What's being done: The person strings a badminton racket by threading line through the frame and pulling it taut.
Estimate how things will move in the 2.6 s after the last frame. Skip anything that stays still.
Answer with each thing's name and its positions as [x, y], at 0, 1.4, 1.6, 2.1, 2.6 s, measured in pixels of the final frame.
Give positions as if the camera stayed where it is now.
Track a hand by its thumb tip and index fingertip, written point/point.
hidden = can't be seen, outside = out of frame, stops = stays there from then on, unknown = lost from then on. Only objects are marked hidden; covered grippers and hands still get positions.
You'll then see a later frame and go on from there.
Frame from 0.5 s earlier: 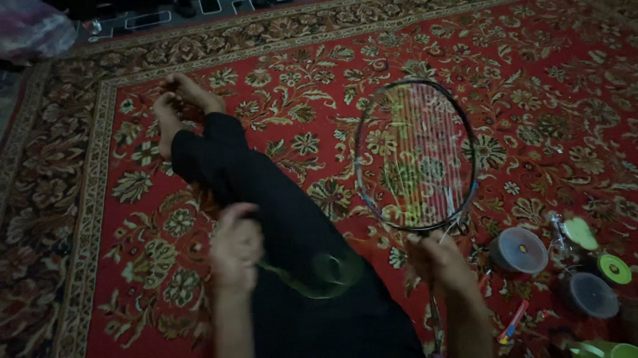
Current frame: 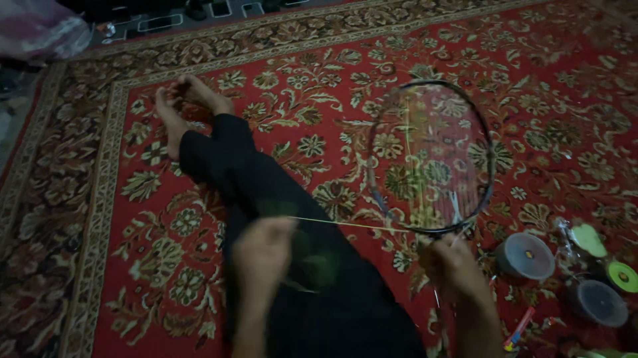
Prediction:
black badminton racket with purple grip: [433, 186] [432, 185] [449, 178] [431, 186] [387, 188]
yellow-green racket string: [317, 239] [318, 285] [334, 287] [344, 255] [370, 254]
left hand: [289, 225]/[289, 225] [393, 254]/[372, 279] [400, 270]/[380, 289] [310, 225]/[309, 218] [355, 250]/[362, 248]
right hand: [427, 249]/[447, 260] [434, 211]/[421, 223] [449, 195]/[424, 203] [419, 224]/[437, 242] [375, 240]/[403, 253]

